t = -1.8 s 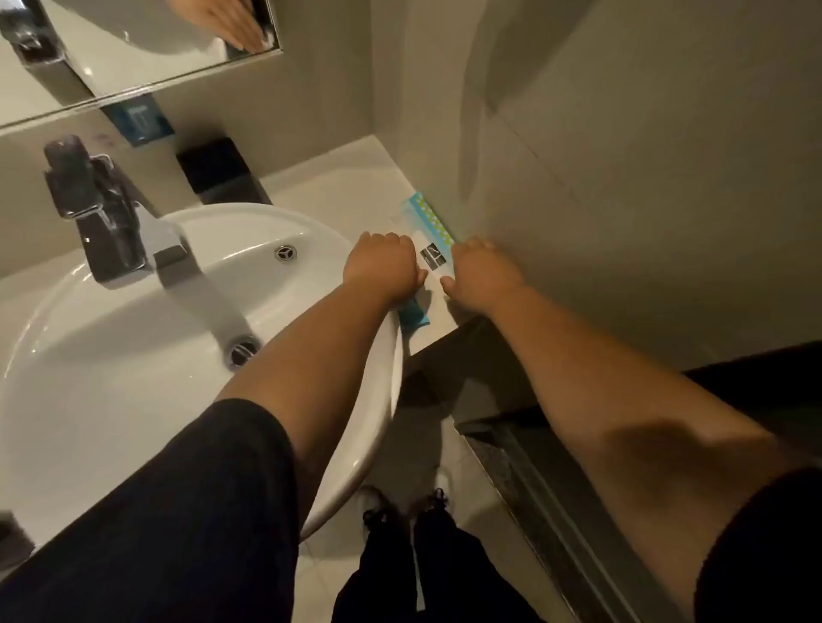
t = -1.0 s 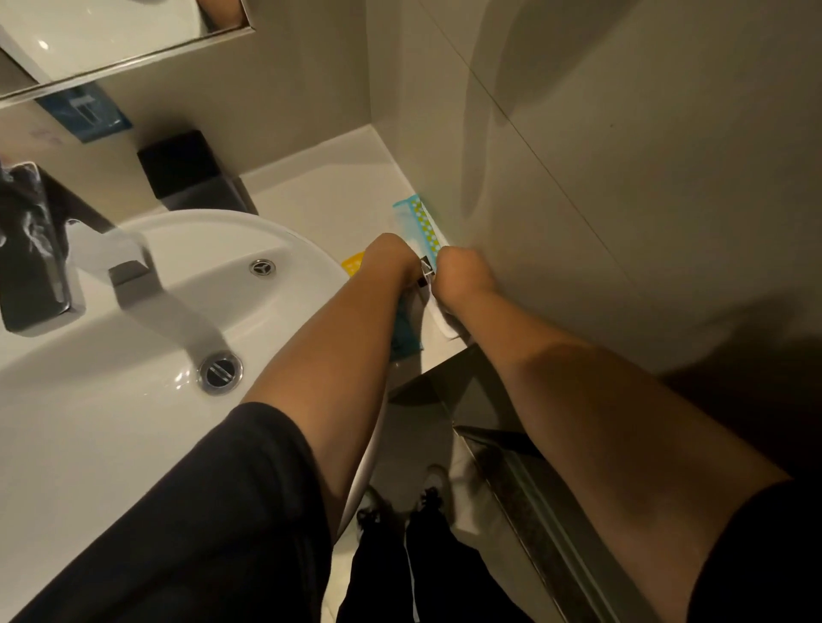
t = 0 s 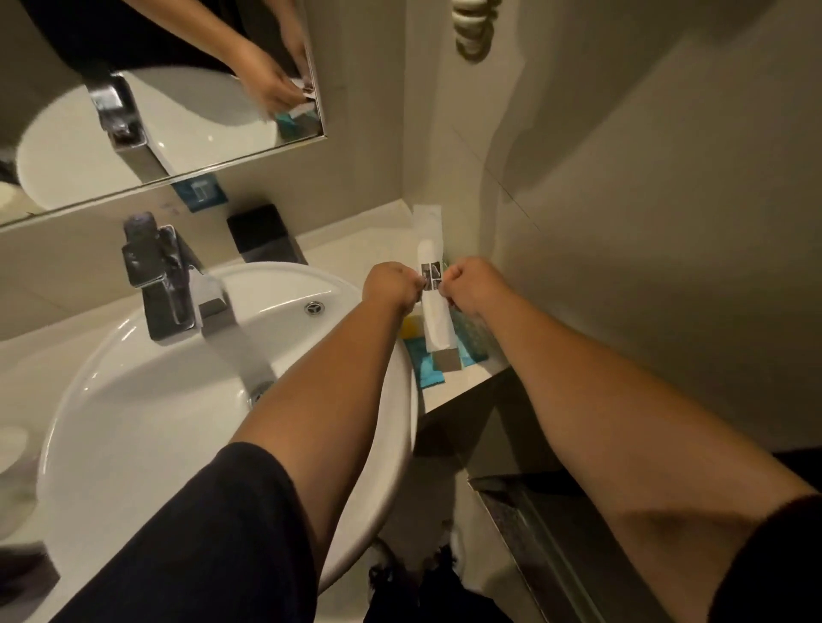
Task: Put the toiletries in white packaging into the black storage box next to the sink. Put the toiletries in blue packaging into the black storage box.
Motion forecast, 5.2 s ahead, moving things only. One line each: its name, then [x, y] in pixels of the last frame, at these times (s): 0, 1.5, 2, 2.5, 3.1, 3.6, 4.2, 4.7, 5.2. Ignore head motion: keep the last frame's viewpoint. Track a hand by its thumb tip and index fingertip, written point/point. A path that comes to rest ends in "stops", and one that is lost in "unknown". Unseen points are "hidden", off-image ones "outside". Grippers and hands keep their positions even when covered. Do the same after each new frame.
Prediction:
white toiletry packet with black label: [432, 276] [245, 196] [260, 222] [262, 231] [261, 222] stops
left hand: [420, 285]/[426, 286] [225, 196]/[234, 200] [239, 224]/[252, 231] [242, 235]/[251, 241] [243, 214]/[231, 220] [289, 234]/[273, 228] [387, 284]/[370, 272] [432, 300]/[417, 290] [431, 299]/[426, 301]
right hand: [444, 287]/[440, 291] [250, 192]/[255, 199] [264, 216]/[268, 229] [270, 224]/[275, 233] [269, 204]/[275, 207] [319, 241]/[321, 218] [413, 292]/[424, 261] [453, 318]/[463, 301] [461, 324]/[465, 316]

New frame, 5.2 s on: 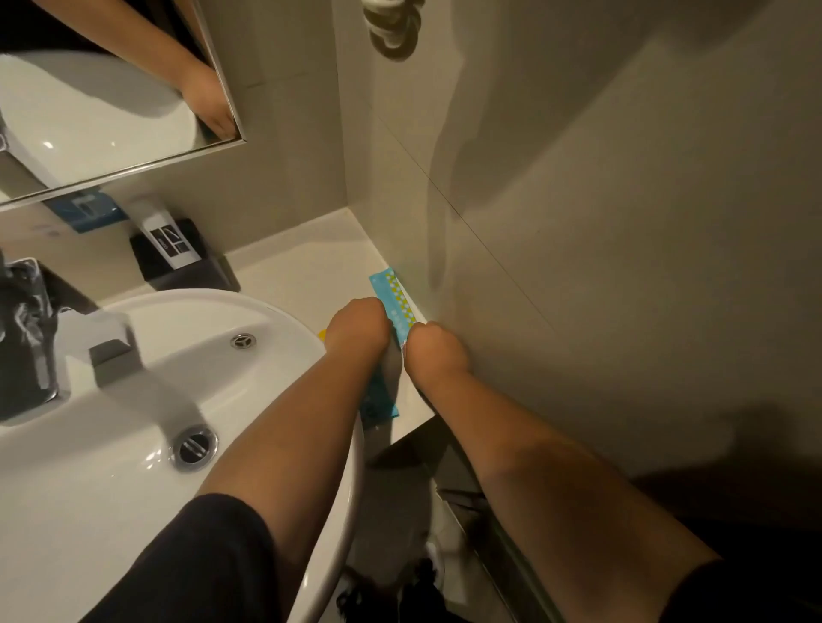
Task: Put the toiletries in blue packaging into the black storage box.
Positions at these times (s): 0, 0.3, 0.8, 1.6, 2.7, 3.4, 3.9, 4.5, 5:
long blue packet with yellow dots: [402, 321] [400, 329] [396, 320] [267, 270] [125, 170] [153, 217] [160, 228] [157, 224] [153, 210]
left hand: [380, 321]/[375, 324] [391, 327]/[376, 325] [380, 320]/[375, 318] [245, 265]/[243, 280] [98, 175]/[107, 176] [134, 229]/[147, 231] [143, 240]/[155, 246] [137, 238]/[146, 245] [197, 277]/[187, 280]
right hand: [415, 348]/[419, 337] [407, 339]/[412, 332] [396, 329]/[404, 326] [302, 285]/[299, 301] [157, 184]/[170, 198] [184, 230]/[188, 244] [188, 242]/[196, 257] [187, 238]/[193, 237] [235, 240]/[245, 235]

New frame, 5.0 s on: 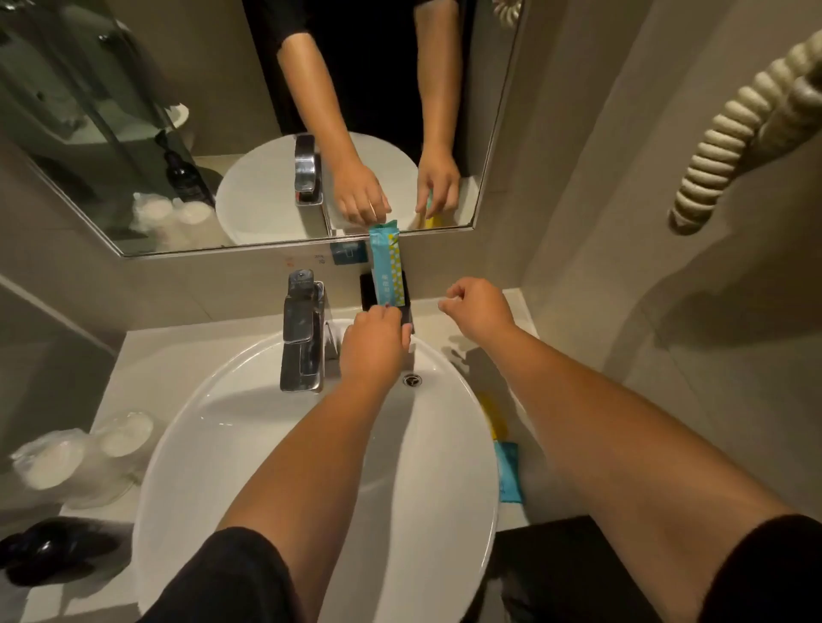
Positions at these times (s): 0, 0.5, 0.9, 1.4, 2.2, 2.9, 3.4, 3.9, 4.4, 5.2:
small blue sachet: [509, 471] [509, 471] [504, 469] [510, 460] [486, 409] [459, 313] [390, 277] [384, 283] [379, 294] [377, 298]
small yellow sachet: [495, 417] [495, 417] [495, 417] [495, 417] [496, 433] [442, 327] [376, 291] [377, 262] [372, 279] [371, 286]
left hand: [404, 321]/[393, 320] [418, 369]/[405, 329] [417, 369]/[402, 330] [416, 368]/[402, 329] [419, 367]/[405, 327] [419, 366]/[404, 326] [416, 371]/[401, 338] stops
right hand: [439, 300]/[445, 297] [518, 412]/[523, 419] [500, 458]/[519, 450] [510, 453]/[515, 450] [481, 402]/[486, 401] [465, 307]/[465, 301] [398, 273]/[396, 268] [398, 277]/[397, 275] [393, 289]/[393, 289] [395, 293]/[395, 294]

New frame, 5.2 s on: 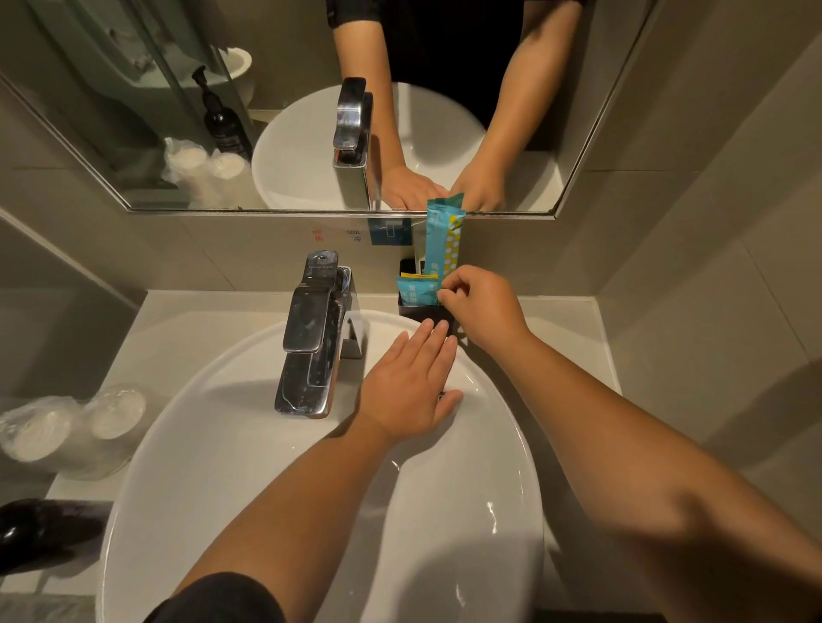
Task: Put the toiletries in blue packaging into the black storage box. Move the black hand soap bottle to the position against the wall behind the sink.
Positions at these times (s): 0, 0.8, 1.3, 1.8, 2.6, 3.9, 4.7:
small yellow sachet: [414, 276] [417, 287] [419, 294] [418, 294] hidden hidden hidden
left hand: [456, 384]/[443, 338] [456, 385]/[443, 339] [455, 386]/[442, 341] [459, 386]/[451, 331] [385, 543]/[370, 472] outside [13, 577]/outside
right hand: [442, 289]/[442, 289] [441, 288]/[437, 296] [448, 294]/[440, 284] [505, 362]/[505, 346] [428, 542]/[459, 474] outside [19, 576]/[21, 515]

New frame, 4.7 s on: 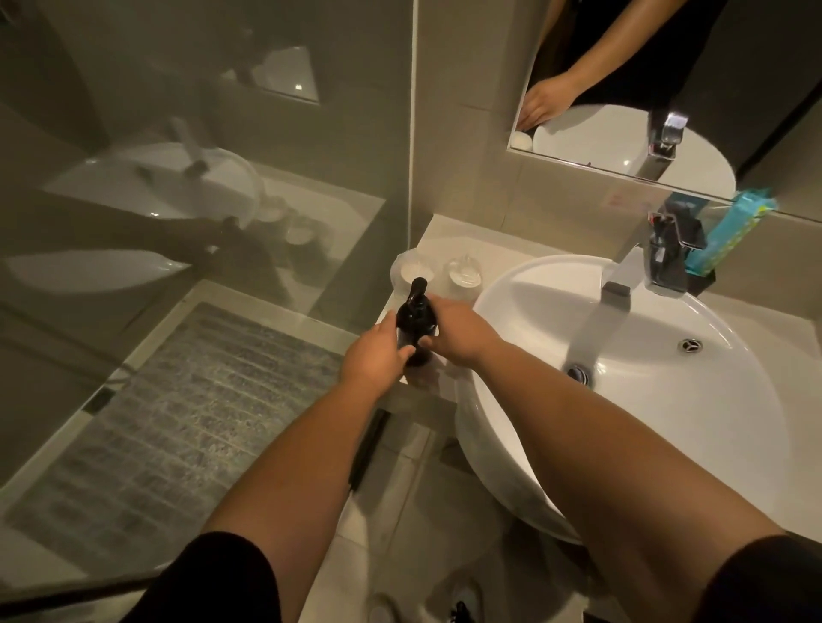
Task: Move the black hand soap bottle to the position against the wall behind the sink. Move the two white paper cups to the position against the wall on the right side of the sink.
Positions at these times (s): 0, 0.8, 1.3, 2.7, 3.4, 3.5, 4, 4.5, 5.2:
black pump soap bottle: [416, 322] [454, 253] [495, 218] [526, 217] stops
left hand: [411, 345]/[400, 311] [444, 276]/[439, 235] [489, 239]/[486, 208] [516, 221]/[516, 205] [516, 218]/[513, 203] [515, 215]/[508, 200] [509, 223]/[503, 200] [485, 258]/[467, 245] [464, 297]/[452, 287]
right hand: [421, 344]/[418, 311] [457, 282]/[461, 237] [500, 244]/[504, 208] [523, 227]/[533, 211] [522, 226]/[536, 210] [521, 228]/[538, 211] [527, 223]/[541, 213] [514, 261]/[519, 244] [476, 291]/[472, 275]

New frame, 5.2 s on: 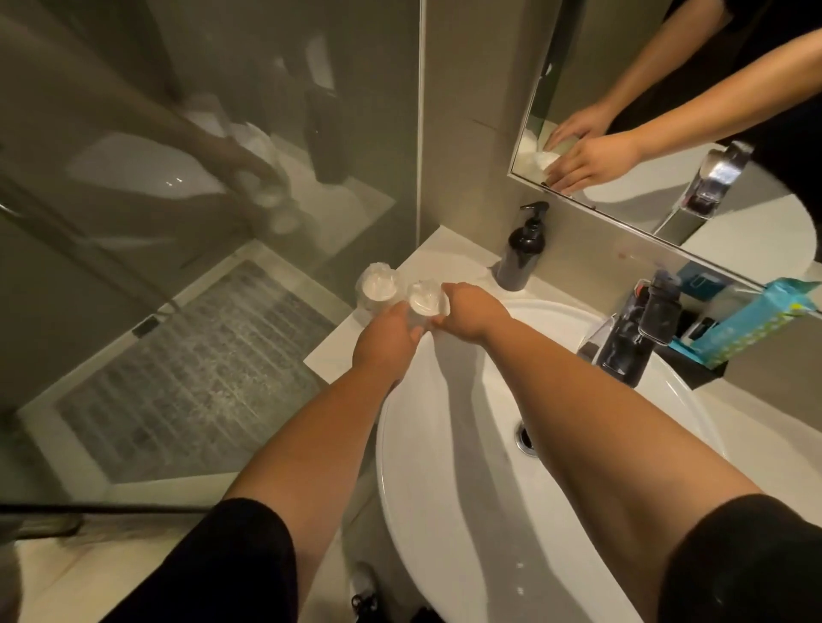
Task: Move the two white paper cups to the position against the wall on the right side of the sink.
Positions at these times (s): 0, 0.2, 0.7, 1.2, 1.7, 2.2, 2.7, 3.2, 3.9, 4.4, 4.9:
white paper cup in plastic wrap: [425, 303] [424, 305] [430, 270] [466, 315] [629, 454] [820, 459] [795, 425] [776, 404] [774, 398] [773, 392] [796, 401]
left hand: [416, 324]/[410, 310] [421, 321]/[410, 315] [423, 283]/[415, 277] [449, 329]/[445, 322] [616, 468]/[618, 444] outside/[818, 447] [791, 431]/[785, 414] [771, 407]/[766, 390] [740, 401]/[739, 392] [733, 404]/[736, 390] [761, 437]/[761, 405]
right hand: [427, 320]/[436, 302] [423, 325]/[435, 308] [430, 289]/[443, 268] [457, 349]/[480, 316] [623, 492]/[655, 460] [821, 496]/outside [782, 446]/[811, 424] [766, 421]/[795, 404] [764, 413]/[787, 403] [757, 409]/[785, 399] [817, 472]/outside

